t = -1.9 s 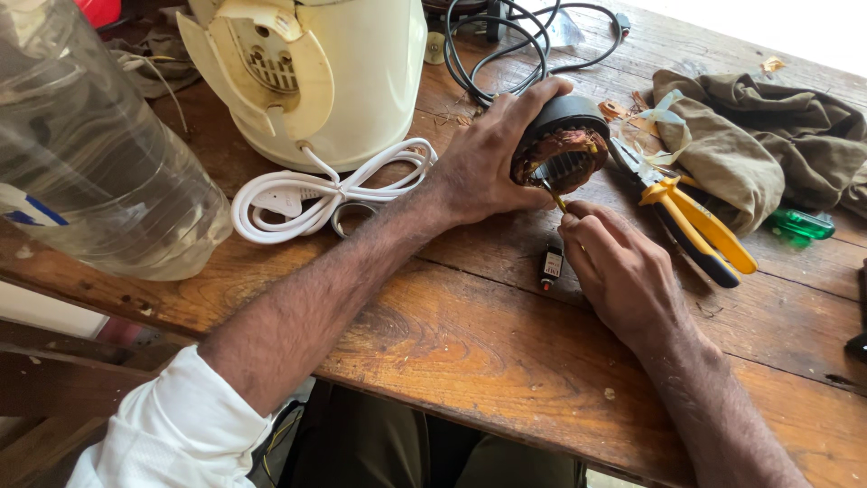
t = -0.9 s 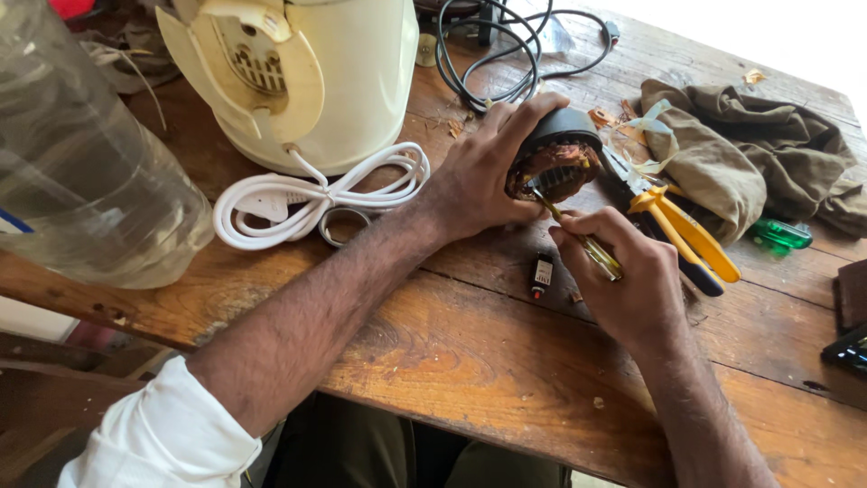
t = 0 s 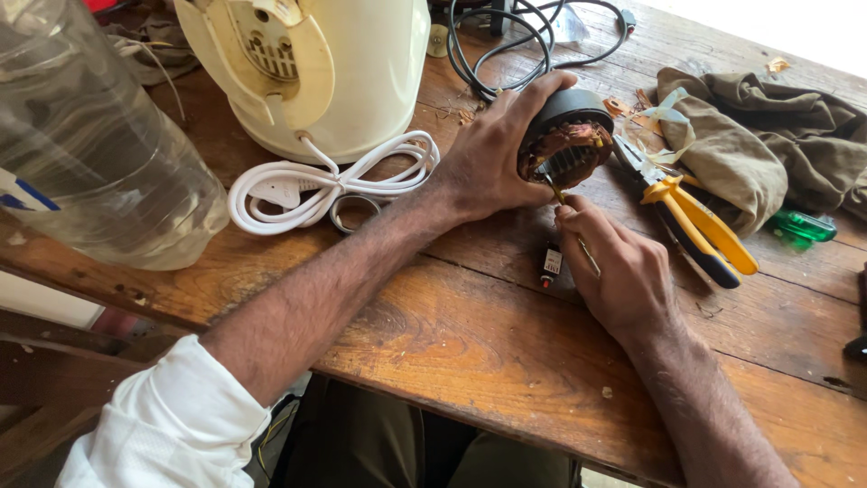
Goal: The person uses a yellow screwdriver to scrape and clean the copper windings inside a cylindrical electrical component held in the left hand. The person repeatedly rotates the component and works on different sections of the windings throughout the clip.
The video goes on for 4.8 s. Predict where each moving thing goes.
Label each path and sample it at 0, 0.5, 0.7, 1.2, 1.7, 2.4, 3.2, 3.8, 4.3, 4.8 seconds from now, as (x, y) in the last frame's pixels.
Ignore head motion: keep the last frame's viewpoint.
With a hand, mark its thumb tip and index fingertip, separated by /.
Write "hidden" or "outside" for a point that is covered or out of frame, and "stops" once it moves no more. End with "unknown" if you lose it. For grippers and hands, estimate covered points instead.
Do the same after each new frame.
yellow screwdriver: (569, 220) (569, 214) (575, 219) (607, 215) (594, 216) (585, 209) (563, 191) (580, 208) (578, 209) (558, 188)
left hand: (562, 186)/(568, 77) (562, 189)/(567, 73) (559, 190)/(573, 75) (561, 192)/(574, 62) (560, 191)/(582, 73) (565, 195)/(597, 71) (577, 172)/(576, 68) (574, 175)/(571, 65) (575, 180)/(592, 77) (571, 170)/(578, 67)
right hand: (564, 235)/(566, 206) (563, 231)/(566, 215) (565, 225)/(573, 203) (589, 220)/(597, 195) (575, 221)/(582, 194) (572, 215)/(583, 195) (563, 206)/(564, 177) (557, 196)/(557, 175) (562, 209)/(564, 179) (558, 203)/(561, 175)

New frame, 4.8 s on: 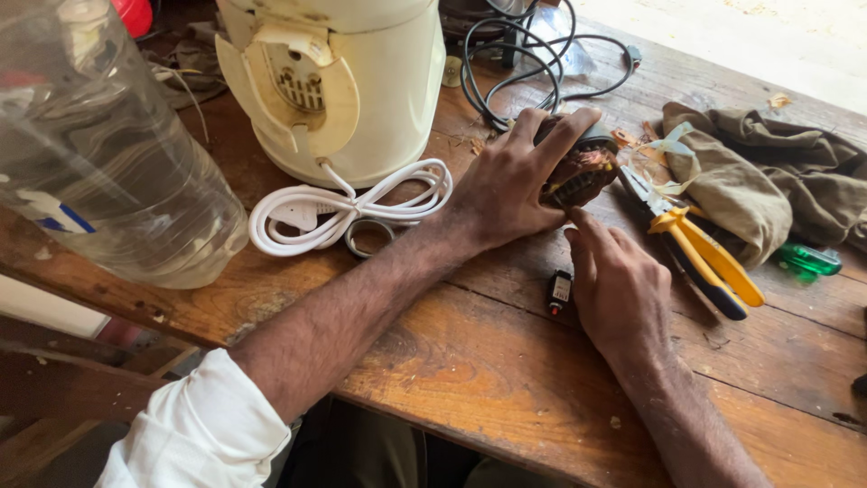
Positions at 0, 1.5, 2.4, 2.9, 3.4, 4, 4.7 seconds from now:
yellow screwdriver: (570, 221) (614, 235) (608, 236) (597, 230) (600, 229) (595, 233) (594, 233)
left hand: (582, 203)/(591, 109) (579, 220)/(598, 107) (585, 222)/(609, 108) (586, 218)/(601, 107) (583, 217)/(606, 103) (577, 217)/(598, 108) (573, 216)/(595, 107)
right hand: (570, 235)/(573, 208) (601, 238)/(608, 216) (594, 238)/(597, 213) (594, 240)/(589, 207) (590, 233)/(593, 203) (581, 241)/(590, 212) (580, 237)/(588, 210)

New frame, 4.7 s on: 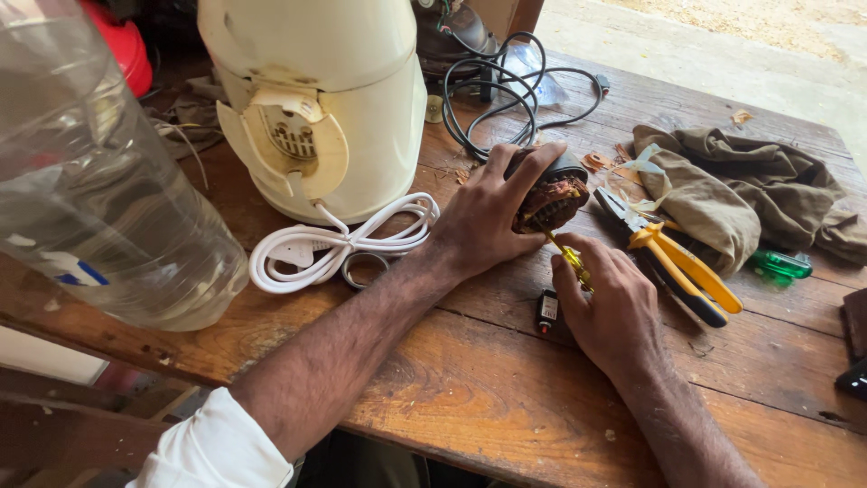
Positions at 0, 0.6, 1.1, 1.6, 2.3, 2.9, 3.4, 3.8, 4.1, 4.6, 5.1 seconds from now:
yellow screwdriver: (569, 256) (561, 242) (614, 253) (595, 261) (587, 263) (583, 259) (579, 267) (582, 273) (591, 265) (593, 262) (594, 256)
right hand: (557, 261)/(562, 235) (562, 262)/(562, 232) (598, 255)/(615, 240) (584, 271)/(593, 249) (571, 268)/(576, 247) (566, 269)/(570, 247) (566, 272)/(564, 253) (567, 277)/(568, 257) (573, 266)/(577, 246) (578, 262)/(591, 244) (580, 260)/(590, 241)

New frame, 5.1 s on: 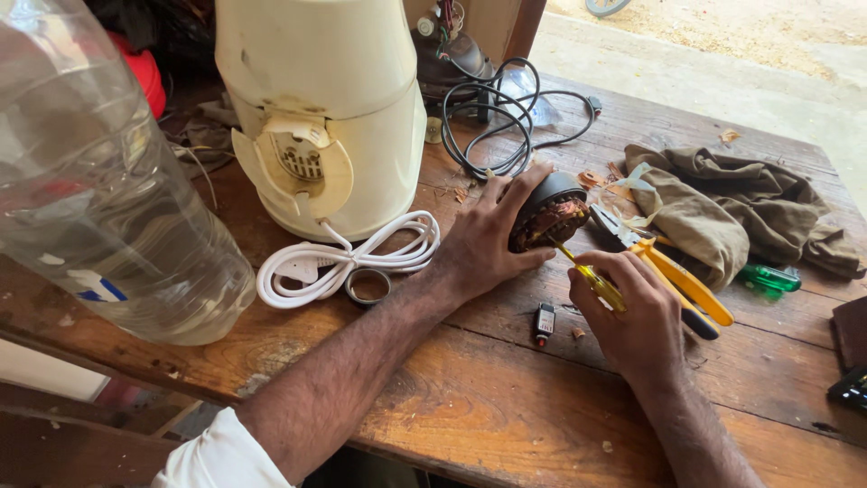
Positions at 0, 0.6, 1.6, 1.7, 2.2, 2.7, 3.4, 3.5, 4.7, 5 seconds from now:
yellow screwdriver: (585, 271) (590, 274) (581, 259) (579, 257) (581, 263) (580, 260) (585, 256) stops
left hand: (554, 260)/(549, 165) (564, 253)/(554, 160) (554, 215)/(534, 153) (551, 214)/(533, 150) (556, 225)/(544, 159) (548, 213)/(532, 152) (552, 220)/(534, 157) (556, 219)/(534, 156) (558, 220)/(530, 164) (554, 237)/(538, 172)
right hand: (572, 275)/(581, 257) (577, 274)/(582, 260) (577, 258)/(584, 257) (577, 256)/(583, 254) (574, 262)/(580, 261) (570, 262)/(579, 258) (583, 252)/(567, 266) (586, 250)/(567, 265) (599, 250)/(571, 265) (590, 256)/(571, 270)

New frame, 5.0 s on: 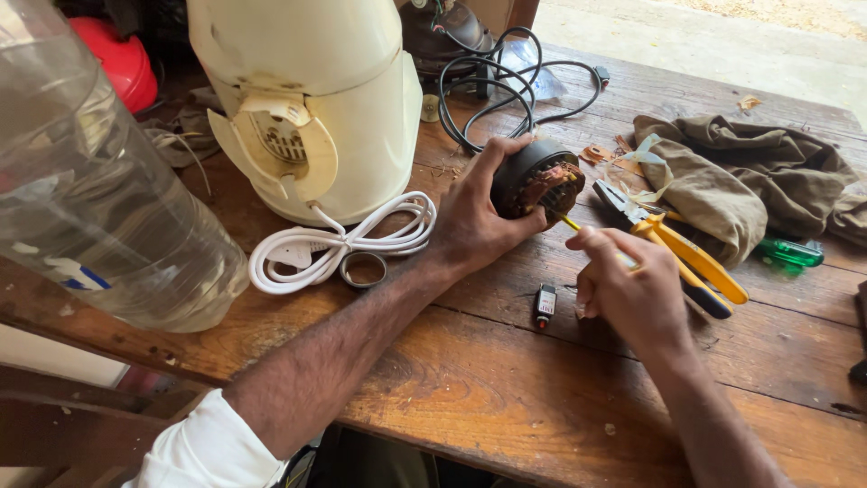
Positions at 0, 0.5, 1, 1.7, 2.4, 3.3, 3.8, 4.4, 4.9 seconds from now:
black motor stator with copper windings: (538, 182) (535, 178) (536, 179) (549, 186) (565, 197) (560, 200) (560, 199) (552, 197) (548, 194)
yellow screwdriver: (585, 233) (588, 233) (588, 233) (647, 255) (821, 235) (777, 231) (757, 232) (601, 268) (591, 265)
left hand: (547, 213)/(528, 143) (541, 209)/(519, 142) (539, 206)/(519, 141) (552, 223)/(544, 148) (561, 232)/(589, 166) (572, 224)/(579, 163) (577, 225)/(579, 162) (564, 245)/(574, 157) (560, 249)/(572, 152)
right hand: (585, 232)/(567, 248) (601, 231)/(568, 240) (600, 235)/(568, 240) (635, 248)/(653, 249) (807, 241)/(822, 244) (765, 237)/(784, 238) (748, 238)/(759, 241) (583, 266)/(608, 275) (574, 264)/(597, 274)

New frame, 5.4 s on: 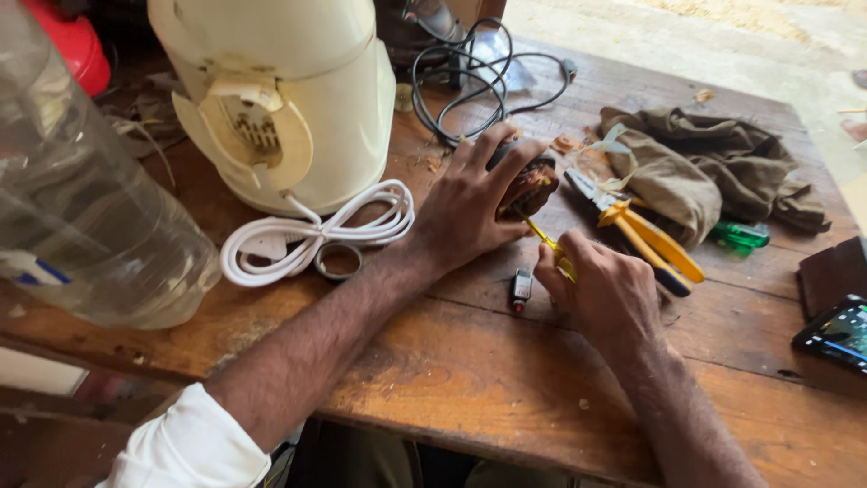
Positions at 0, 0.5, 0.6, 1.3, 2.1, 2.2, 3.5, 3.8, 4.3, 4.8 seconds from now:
yellow screwdriver: (554, 249) (547, 232) (543, 230) (805, 201) (744, 200) (721, 202) (613, 225) (601, 229) (572, 237) (577, 248)
left hand: (529, 231)/(542, 143) (537, 227)/(526, 130) (538, 221)/(519, 122) (540, 224)/(537, 135) (534, 225)/(541, 134) (531, 225)/(540, 134) (534, 206)/(528, 115) (534, 223)/(536, 126) (528, 233)/(535, 134) (540, 235)/(549, 137)
right hand: (540, 251)/(567, 258) (538, 243)/(561, 246) (532, 238)/(556, 242) (775, 224)/(783, 227) (730, 207)/(739, 218) (711, 207)/(722, 223) (604, 230)/(623, 223) (589, 235)/(605, 224) (564, 239)/(575, 223) (567, 253)/(575, 240)

